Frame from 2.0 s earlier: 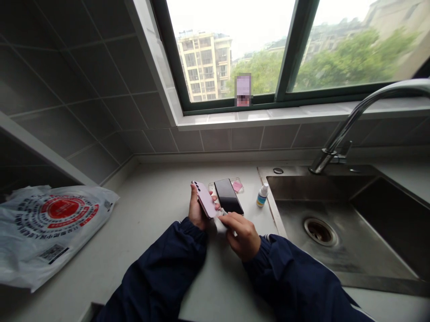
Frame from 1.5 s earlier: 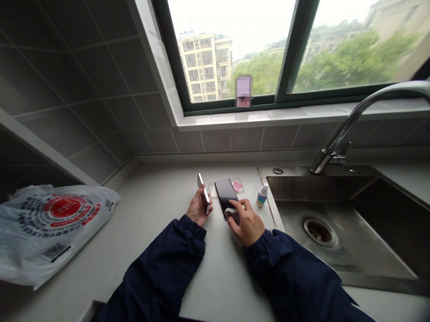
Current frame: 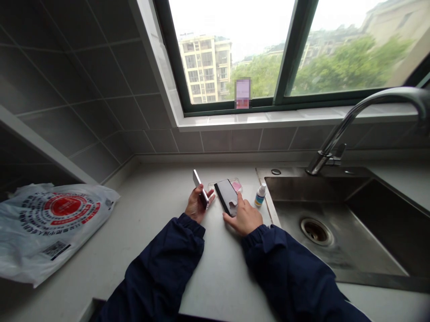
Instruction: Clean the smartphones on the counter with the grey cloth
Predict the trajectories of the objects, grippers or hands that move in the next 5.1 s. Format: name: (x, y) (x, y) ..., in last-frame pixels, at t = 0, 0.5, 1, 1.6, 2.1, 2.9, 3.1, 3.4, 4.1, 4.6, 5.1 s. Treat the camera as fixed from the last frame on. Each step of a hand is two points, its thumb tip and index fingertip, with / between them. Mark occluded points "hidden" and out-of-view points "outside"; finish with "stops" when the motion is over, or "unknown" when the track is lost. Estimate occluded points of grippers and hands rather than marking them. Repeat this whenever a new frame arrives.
light pink smartphone: (201, 188) (200, 185) (201, 185) (200, 184) (200, 183) (204, 182) (202, 185) (205, 192) (208, 192) (212, 194) (213, 194)
left hand: (203, 186)/(203, 187) (199, 184)/(200, 186) (200, 184)/(199, 183) (199, 183)/(199, 184) (200, 184)/(196, 181) (208, 184)/(198, 179) (208, 187)/(196, 182) (212, 195)/(199, 188) (216, 194)/(194, 176) (215, 194)/(194, 177) (211, 187)/(196, 174)

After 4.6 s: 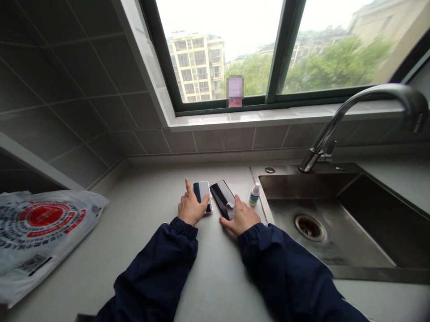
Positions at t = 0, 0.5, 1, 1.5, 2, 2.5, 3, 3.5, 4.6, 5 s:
black smartphone: (224, 199) (225, 197) (217, 195) (207, 202) (212, 208) (215, 212) (218, 218) (220, 227) (224, 229) (224, 231)
grey cloth: (230, 209) (233, 207) (231, 209) (219, 216) (230, 209) (237, 198) (221, 207) (223, 203) (226, 200) (223, 202)
left hand: (209, 195)/(187, 179) (204, 189)/(188, 175) (200, 186)/(215, 181) (192, 187)/(216, 185) (195, 186)/(220, 186) (198, 189)/(226, 191) (202, 194)/(232, 200) (207, 196)/(230, 200) (216, 198)/(235, 199) (211, 197)/(237, 200)
right hand: (222, 217)/(237, 195) (225, 213)/(237, 193) (218, 216)/(226, 192) (222, 210)/(222, 196) (236, 199)/(238, 188) (245, 193)/(249, 183) (215, 229)/(211, 221) (218, 236)/(211, 215) (225, 236)/(219, 210) (223, 239)/(216, 215)

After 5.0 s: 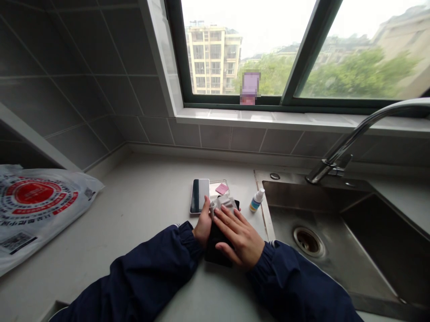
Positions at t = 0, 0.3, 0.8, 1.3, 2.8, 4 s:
left hand: (210, 197)/(238, 205) (211, 198)/(240, 204) (212, 199)/(241, 207) (210, 196)/(237, 207) (209, 195)/(234, 199) (217, 204)/(224, 206)
right hand: (218, 245)/(214, 218) (223, 231)/(222, 206) (219, 239)/(219, 209) (220, 241)/(214, 222) (226, 229)/(221, 210) (223, 236)/(217, 216)

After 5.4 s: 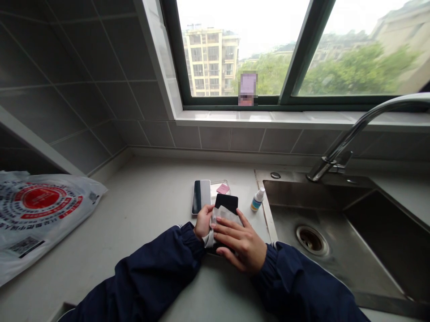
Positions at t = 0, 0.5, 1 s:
grey cloth: (221, 223) (227, 206) (221, 230)
left hand: (218, 205)/(230, 208) (216, 200)/(233, 202) (211, 196)/(235, 206)
right hand: (220, 249)/(212, 236) (228, 229)/(221, 213) (220, 259)/(214, 250)

